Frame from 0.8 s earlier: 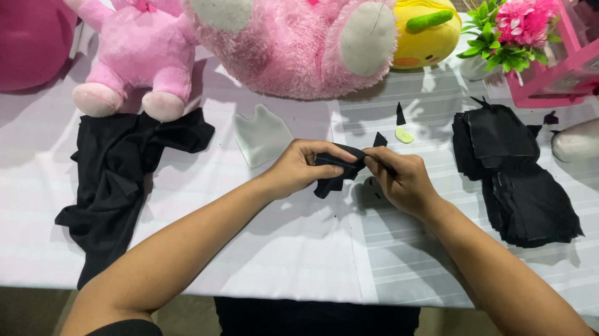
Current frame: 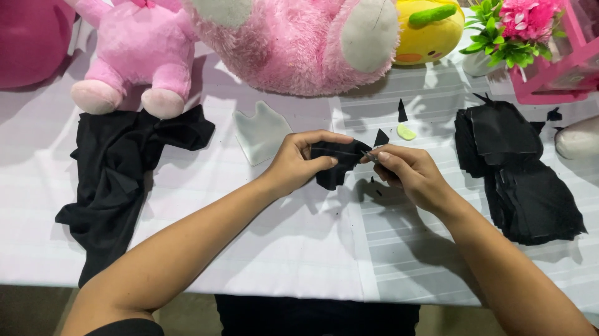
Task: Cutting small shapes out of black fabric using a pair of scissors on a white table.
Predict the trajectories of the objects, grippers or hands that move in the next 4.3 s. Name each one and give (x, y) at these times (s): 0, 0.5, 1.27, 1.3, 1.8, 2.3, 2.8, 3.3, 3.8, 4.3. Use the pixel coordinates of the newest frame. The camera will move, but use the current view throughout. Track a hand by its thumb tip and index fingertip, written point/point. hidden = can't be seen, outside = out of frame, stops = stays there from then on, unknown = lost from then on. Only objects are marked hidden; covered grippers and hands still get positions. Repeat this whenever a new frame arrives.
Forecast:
small metal scissors: (376, 157) (373, 169) (365, 172) (365, 172) (363, 174) (364, 174) (366, 174) (378, 168) (383, 164) (393, 154)
left hand: (337, 162)/(350, 139) (342, 165)/(348, 151) (346, 173)/(356, 149) (346, 173)/(356, 149) (345, 175)/(357, 151) (347, 177)/(357, 149) (348, 179)/(359, 151) (345, 171)/(354, 140) (345, 167)/(355, 149) (345, 166)/(357, 150)
right hand: (382, 154)/(363, 162) (369, 161)/(360, 175) (361, 165)/(357, 181) (360, 165)/(356, 181) (358, 167)/(356, 181) (358, 165)/(356, 180) (357, 167)/(357, 182) (363, 170)/(363, 170) (368, 163)/(366, 167) (379, 145)/(376, 154)

